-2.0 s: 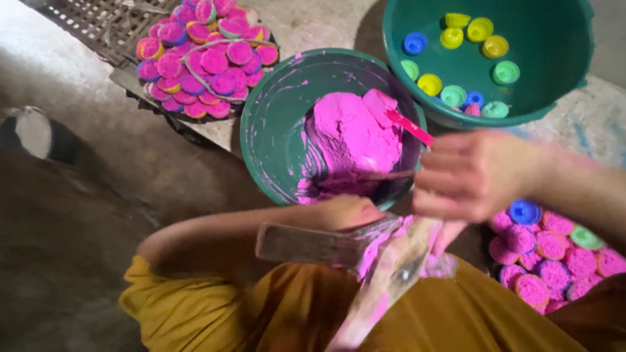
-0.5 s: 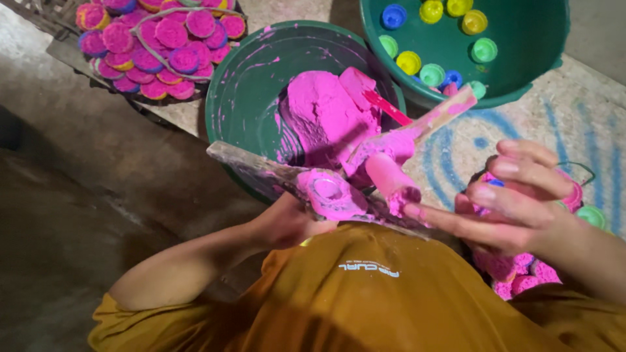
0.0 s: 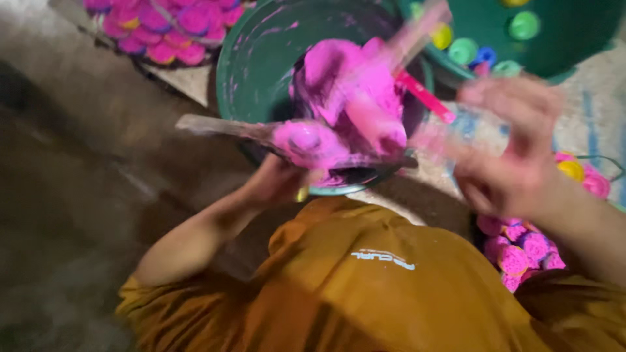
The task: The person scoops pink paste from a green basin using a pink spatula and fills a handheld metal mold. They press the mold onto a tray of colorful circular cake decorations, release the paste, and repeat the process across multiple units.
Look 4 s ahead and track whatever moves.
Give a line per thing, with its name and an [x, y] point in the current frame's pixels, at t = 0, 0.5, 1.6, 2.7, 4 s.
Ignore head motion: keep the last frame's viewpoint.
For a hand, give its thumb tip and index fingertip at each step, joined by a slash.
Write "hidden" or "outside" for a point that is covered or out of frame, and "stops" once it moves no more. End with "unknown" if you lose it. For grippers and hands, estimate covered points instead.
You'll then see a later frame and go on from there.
hand press mold with brass nozzle: [318, 142] [270, 129] [263, 127] hidden hidden
pink-red plastic spatula: [411, 86] [411, 86] [388, 157] [307, 123] hidden
paste-coated metal spreading knife: [391, 161] [355, 137] [404, 123] stops
left hand: [323, 171]/[329, 154] [299, 129]/[298, 119] [298, 136]/[295, 124] unknown
right hand: [456, 148]/[423, 141] [397, 143]/[387, 139] [447, 150]/[402, 153] [337, 145]/[338, 141] [331, 156]/[339, 148]

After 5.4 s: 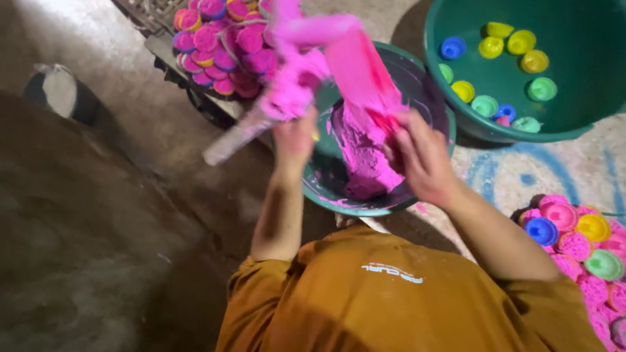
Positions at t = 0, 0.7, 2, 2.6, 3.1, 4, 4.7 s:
hand press mold with brass nozzle: [291, 86] [313, 91] [290, 99] [317, 100] [344, 95] [323, 76] [339, 101]
pink-red plastic spatula: [370, 83] [339, 71] [442, 117] stops
paste-coated metal spreading knife: [436, 155] [436, 155] [436, 155] [422, 173] [396, 120] [387, 131] [439, 111]
left hand: [309, 106]/[307, 98] [340, 114]/[333, 100] [308, 107]/[299, 89] [333, 121]/[313, 90] [359, 106]/[348, 77] [346, 92]/[333, 55] [349, 103]/[353, 71]
right hand: [399, 133]/[387, 125] [359, 122]/[352, 93] [458, 160]/[456, 149] [437, 191]/[439, 177] [412, 144]/[412, 118] [398, 154]/[395, 139] [462, 131]/[447, 117]

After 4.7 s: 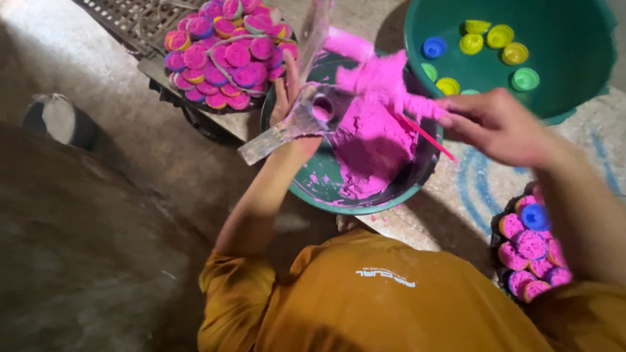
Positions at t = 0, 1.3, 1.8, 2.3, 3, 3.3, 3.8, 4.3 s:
hand press mold with brass nozzle: [318, 103] [322, 131] [347, 139] [344, 137] [298, 107] [306, 100] [306, 90] [272, 84]
paste-coated metal spreading knife: [416, 105] [359, 138] [368, 146] [366, 147] [370, 122] [343, 137] [342, 140] [398, 145]
left hand: [329, 104]/[328, 72] [334, 140]/[326, 113] [364, 146]/[362, 116] [342, 137]/[338, 98] [307, 114]/[288, 81] [331, 113]/[311, 80] [320, 97]/[269, 63] [299, 106]/[297, 100]
right hand: [440, 122]/[426, 110] [413, 156]/[401, 141] [379, 155]/[380, 143] [384, 165]/[383, 154] [441, 148]/[432, 134] [371, 167]/[356, 134] [371, 167]/[362, 147] [408, 166]/[404, 132]

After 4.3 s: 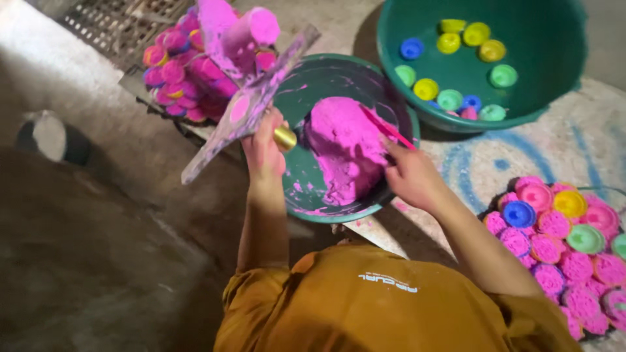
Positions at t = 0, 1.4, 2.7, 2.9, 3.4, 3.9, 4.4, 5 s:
hand press mold with brass nozzle: [246, 98] outside outside outside outside outside outside outside
paste-coated metal spreading knife: [377, 149] [391, 163] stops
left hand: [275, 117]/[273, 111] outside outside outside outside outside [616, 273]/outside [459, 272]/[454, 255]
right hand: [387, 168]/[381, 135] outside outside outside outside outside outside outside

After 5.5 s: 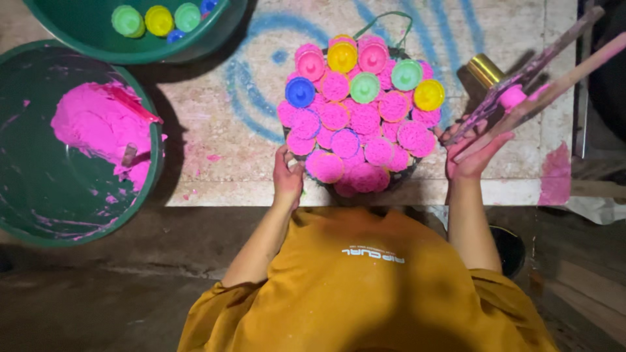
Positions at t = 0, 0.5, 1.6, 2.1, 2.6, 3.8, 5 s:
hand press mold with brass nozzle: [511, 98] [525, 130] [476, 135] [484, 140] [402, 100] [372, 82] [397, 75]
round tray of colorful cups with green string: [360, 115] [352, 81] stops
left hand: [303, 164]/[293, 144] [279, 76]/[292, 49] [366, 102]/[364, 92] [373, 89]/[372, 84] [332, 29]/[356, 39] [306, 24]/[326, 36] [341, 84]/[348, 77]
right hand: [515, 138]/[472, 122] [527, 174]/[486, 141] [482, 179]/[451, 138] [494, 188]/[451, 151] [446, 107]/[433, 144] [404, 91]/[413, 121] [433, 94]/[426, 118]

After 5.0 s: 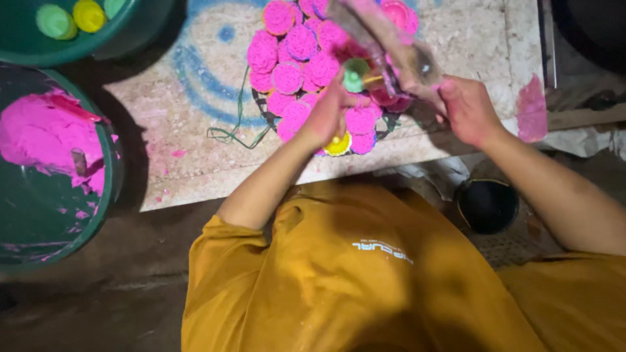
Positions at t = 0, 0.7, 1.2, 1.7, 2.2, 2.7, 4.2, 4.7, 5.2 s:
hand press mold with brass nozzle: [401, 64] [396, 294] outside outside outside outside outside outside outside
paste-coated metal spreading knife: [85, 164] [85, 164] [85, 164] [45, 173] [6, 182] outside outside outside outside
left hand: [338, 81]/[341, 68] [365, 296]/[391, 260] outside outside outside outside outside outside outside
right hand: [449, 85]/[437, 107] [439, 261]/[427, 205] outside/[269, 321] outside outside outside outside outside outside

